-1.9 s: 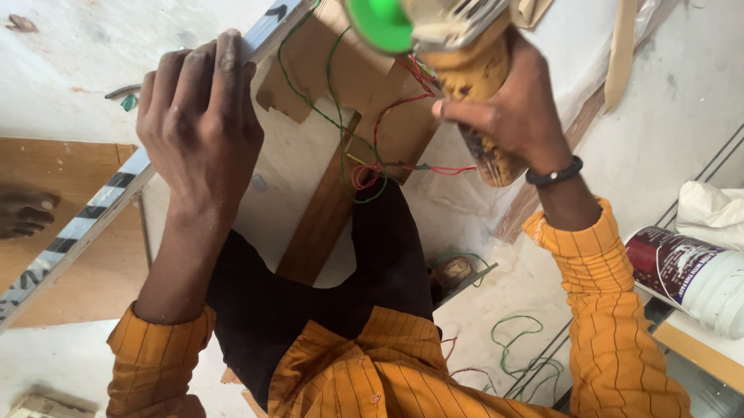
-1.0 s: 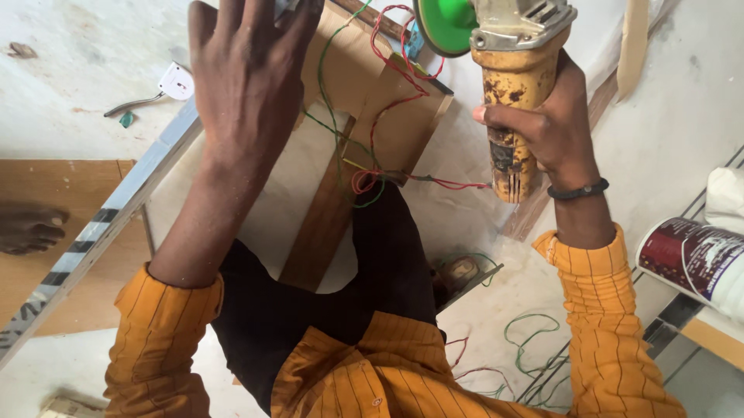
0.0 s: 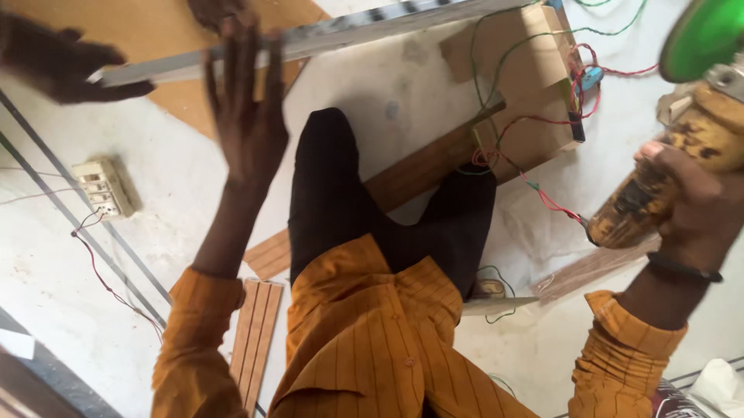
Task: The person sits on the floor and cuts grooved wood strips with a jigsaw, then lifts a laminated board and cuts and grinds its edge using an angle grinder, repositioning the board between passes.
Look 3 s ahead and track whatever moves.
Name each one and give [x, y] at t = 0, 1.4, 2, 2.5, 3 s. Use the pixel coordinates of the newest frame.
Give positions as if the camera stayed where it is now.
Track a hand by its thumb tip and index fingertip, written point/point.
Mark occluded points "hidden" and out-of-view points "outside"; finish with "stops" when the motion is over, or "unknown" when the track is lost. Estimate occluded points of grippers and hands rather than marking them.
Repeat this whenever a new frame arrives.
yellow angle grinder with green disc: [695, 139] [261, 121] [307, 117] [295, 130] [386, 124]
grey laminated board with printed film: [349, 31] [380, 8] [399, 7] [387, 22] [280, 54]
left hand: [268, 80]/[275, 33] [181, 61]/[179, 64] [186, 59]/[180, 68] [182, 59]/[180, 69] [181, 57]/[173, 73]
right hand: [650, 151]/[680, 119] [249, 155]/[251, 96] [284, 147]/[303, 96] [274, 156]/[291, 104] [352, 148]/[377, 113]

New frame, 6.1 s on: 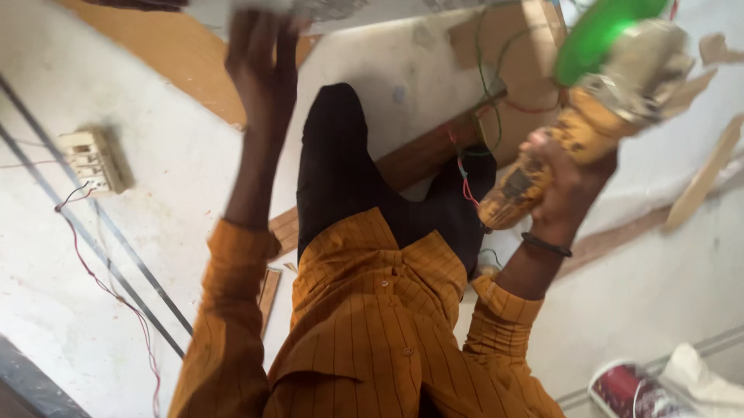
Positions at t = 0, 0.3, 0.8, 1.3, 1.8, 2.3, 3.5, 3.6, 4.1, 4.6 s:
yellow angle grinder with green disc: [584, 128] [660, 144] outside outside outside outside outside outside outside outside
grey laminated board with printed film: [343, 12] [360, 9] [394, 2] outside outside hidden outside outside outside outside
left hand: [278, 23]/[273, 21] [210, 51]/[189, 41] unknown
right hand: [542, 139]/[584, 109] [611, 146]/[649, 130] [730, 227]/outside outside outside outside outside outside [709, 129]/outside outside

